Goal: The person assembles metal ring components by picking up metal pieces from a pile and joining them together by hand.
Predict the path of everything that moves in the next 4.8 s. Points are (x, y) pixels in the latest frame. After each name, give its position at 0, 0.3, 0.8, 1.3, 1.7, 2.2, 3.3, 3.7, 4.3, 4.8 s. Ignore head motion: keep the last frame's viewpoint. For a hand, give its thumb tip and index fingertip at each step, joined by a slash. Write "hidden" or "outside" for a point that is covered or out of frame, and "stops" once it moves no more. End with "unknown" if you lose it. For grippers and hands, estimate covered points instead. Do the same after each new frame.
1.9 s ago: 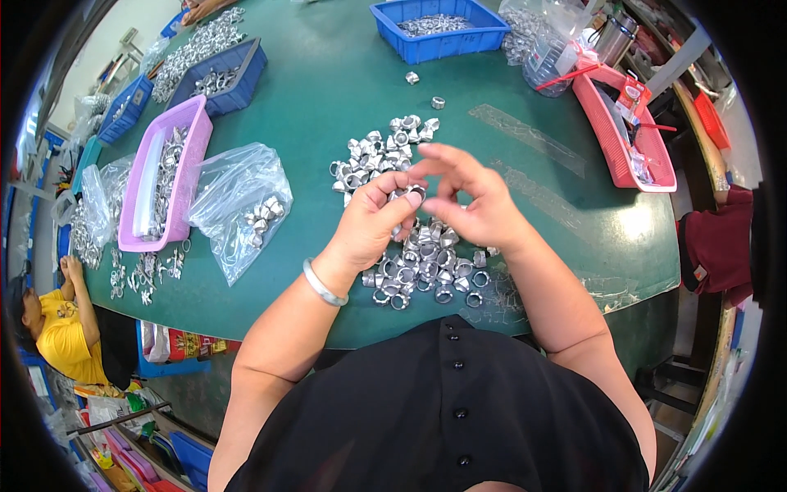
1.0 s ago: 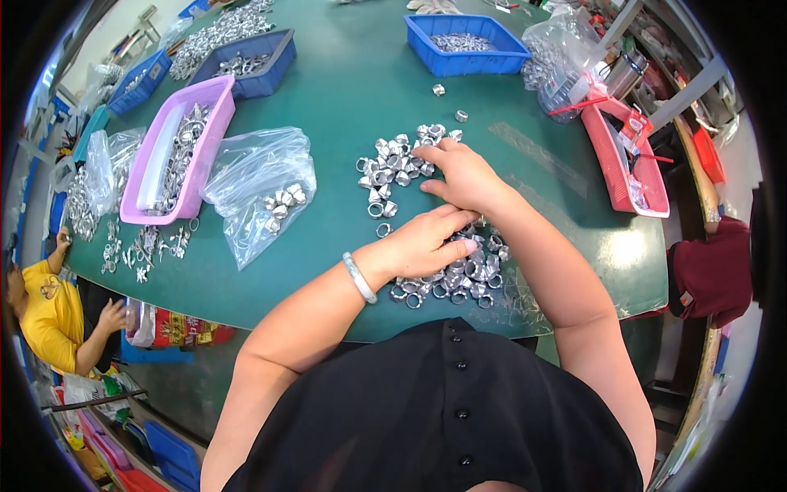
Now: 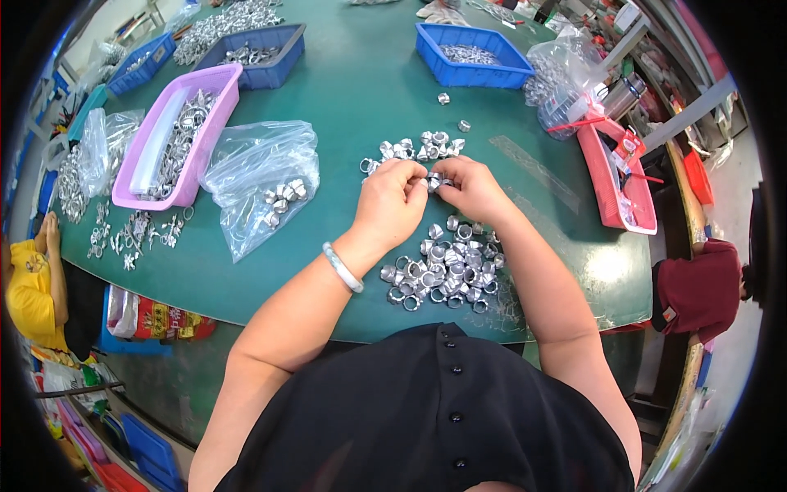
silver metal ring: (432, 181) (438, 184) (431, 179) (426, 171) (418, 172) (416, 216) (413, 200) stops
silver metal ring: hidden hidden (449, 184) (452, 185) (454, 185) (444, 192) (434, 191) (432, 184) stops
left hand: (423, 182)/(423, 177) (432, 197)/(442, 172) (434, 189)/(439, 167) (420, 170)/(432, 164) (404, 163)/(432, 172) (428, 177)/(441, 193) (431, 191)/(444, 181) (437, 193)/(443, 170) (443, 195)/(439, 166) (439, 196)/(434, 173)
right hand: (439, 188)/(433, 170) (442, 189)/(438, 179) (455, 189)/(450, 183) (456, 194)/(453, 185) (458, 196)/(453, 186) (446, 204)/(442, 189) (448, 202)/(449, 174) stops

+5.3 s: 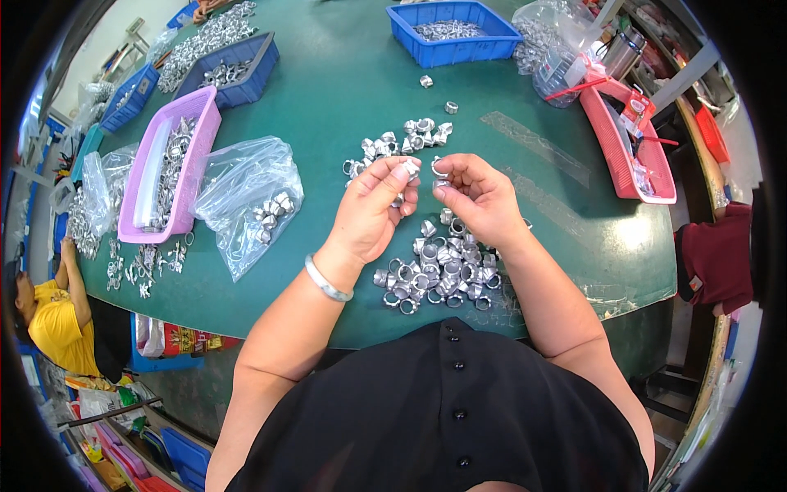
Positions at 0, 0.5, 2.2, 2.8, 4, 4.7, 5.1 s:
silver metal ring: (397, 200) (398, 205) (404, 204) (402, 226) (394, 199) hidden hidden
silver metal ring: (409, 169) (402, 184) (403, 192) (404, 216) hidden hidden hidden
silver metal ring: (439, 167) (438, 172) (412, 175) (414, 210) hidden hidden hidden
left hand: (403, 168)/(414, 162) (394, 165)/(420, 163) (397, 171)/(419, 159) (415, 175)/(429, 200) (402, 175)/(410, 155) (462, 235)/(470, 215) (350, 200)/(358, 188)
right hand: (437, 192)/(437, 168) (438, 196)/(434, 173) (441, 195)/(439, 157) (442, 194)/(440, 155) (454, 178)/(453, 143) (451, 177)/(440, 168) (434, 182)/(423, 172)

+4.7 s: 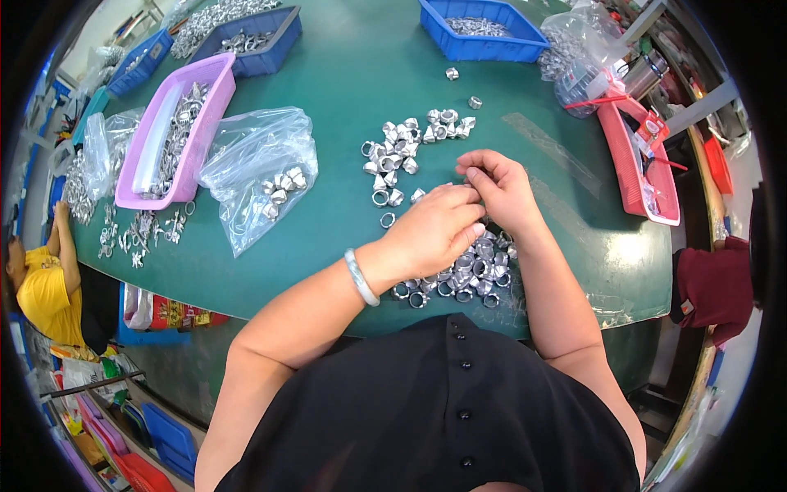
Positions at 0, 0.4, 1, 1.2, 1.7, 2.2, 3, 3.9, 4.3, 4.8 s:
silver metal ring: hidden hidden (399, 200) (398, 205) (412, 196) (421, 196) (408, 200) (410, 199) (383, 208) (379, 211)
silver metal ring: hidden hidden hidden hidden hidden hidden (421, 187) (422, 181) (417, 194) (415, 202)
left hand: (479, 230)/(488, 210) (367, 182)/(377, 170) (380, 214)/(375, 187) (380, 214)/(368, 189) (379, 211)/(370, 196) (396, 221)/(392, 206) (402, 206)/(409, 196) (408, 207)/(411, 186) (414, 211)/(408, 193) (418, 215)/(408, 187)
right hand: (470, 171)/(460, 161) (454, 174)/(444, 162) (404, 210)/(401, 188) (409, 210)/(403, 194) (418, 197)/(409, 188) (422, 195)/(413, 187) (423, 194)/(416, 174) (427, 195)/(420, 155) (430, 201)/(416, 165) (436, 197)/(421, 157)

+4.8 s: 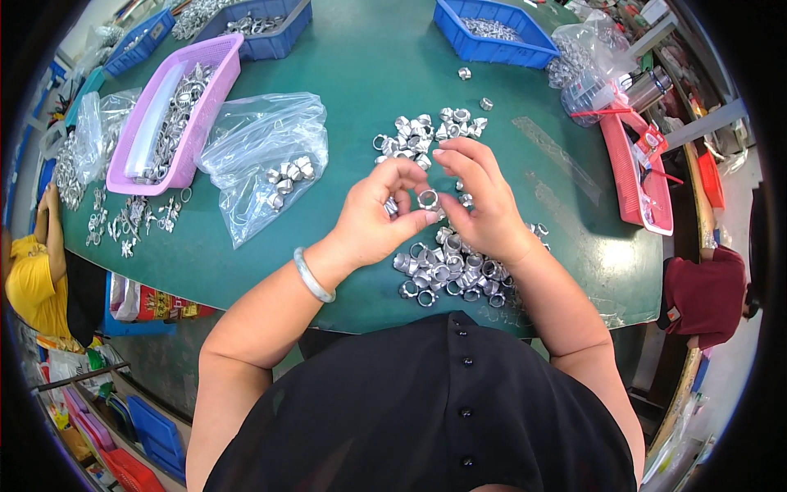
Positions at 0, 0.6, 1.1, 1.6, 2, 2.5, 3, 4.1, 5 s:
silver metal ring: hidden hidden hidden (392, 169) (403, 177) (398, 159) (397, 159) (390, 215) (396, 207)
silver metal ring: hidden hidden hidden (421, 181) (424, 188) (434, 184) (437, 180) (422, 193) (417, 198)
left hand: (431, 212)/(422, 184) (408, 189)/(396, 191) (389, 195)/(382, 177) (397, 184)/(392, 160) (403, 194)/(399, 169) (395, 168)/(402, 149) (382, 156)/(408, 151) (406, 174)/(422, 188) (405, 183)/(424, 178)
right hand: (448, 196)/(441, 155) (422, 184)/(417, 167) (407, 192)/(394, 160) (416, 191)/(416, 174) (424, 202)/(415, 172) (431, 198)/(425, 163) (436, 193)/(433, 152) (424, 205)/(422, 165) (446, 191)/(446, 144)

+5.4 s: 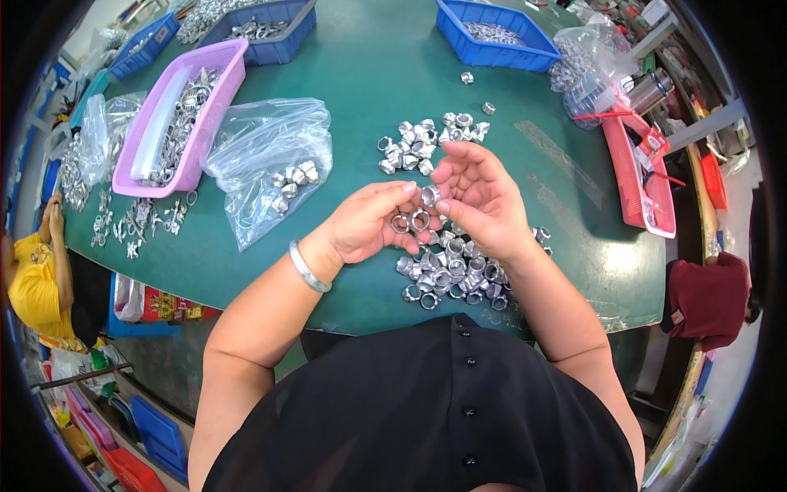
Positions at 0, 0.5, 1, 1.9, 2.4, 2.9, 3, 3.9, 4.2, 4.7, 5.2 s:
silver metal ring: (419, 220) (411, 218) (405, 199) hidden hidden hidden hidden hidden hidden hidden hidden
silver metal ring: hidden hidden hidden hidden (423, 164) (420, 179) (419, 179) (401, 176) (387, 198) (384, 195) (382, 192)
silver metal ring: hidden hidden hidden hidden hidden hidden hidden (438, 168) (429, 176) (411, 173) (409, 183)
left hand: (410, 182)/(433, 203) (419, 194)/(429, 202) (417, 205)/(433, 189) (432, 232)/(442, 217) (420, 201)/(416, 193) (417, 200)/(420, 164) (418, 200)/(420, 165) (409, 189)/(414, 157) (420, 195)/(427, 166) (400, 174)/(419, 162) (416, 197)/(415, 168)
right hand: (441, 204)/(444, 145) (435, 213)/(442, 154) (441, 207)/(452, 147) (417, 177)/(423, 159) (428, 175)/(429, 164) (426, 186)/(425, 182) (425, 186)/(426, 183) (437, 194)/(440, 172) (434, 204)/(431, 180) (434, 209)/(431, 171) (444, 208)/(443, 160)

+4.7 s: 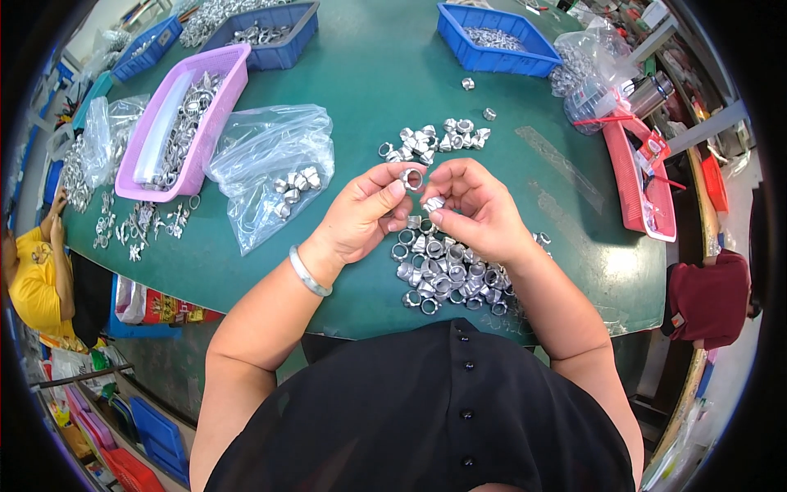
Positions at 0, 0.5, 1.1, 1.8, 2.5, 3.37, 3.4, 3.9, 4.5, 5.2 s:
silver metal ring: (412, 180) (410, 189) (404, 199) (401, 204) (400, 203) hidden hidden hidden hidden hidden
silver metal ring: hidden hidden hidden hidden hidden hidden hidden (425, 165) (422, 176) (412, 182)
left hand: (401, 180)/(420, 168) (417, 204)/(415, 175) (416, 210)/(420, 188) (431, 215)/(428, 200) (419, 206)/(433, 194) (436, 242)/(444, 225) (434, 239)/(441, 224) (427, 225)/(434, 214) (413, 191)/(410, 177) (396, 181)/(420, 170)
right hand: (434, 216)/(432, 177) (444, 214)/(444, 167) (442, 209)/(447, 157) (439, 211)/(433, 167) (460, 178)/(460, 144) (429, 174)/(423, 154) (429, 175)/(424, 155) (428, 173)/(423, 152) (429, 189)/(426, 169) (442, 192)/(441, 165)

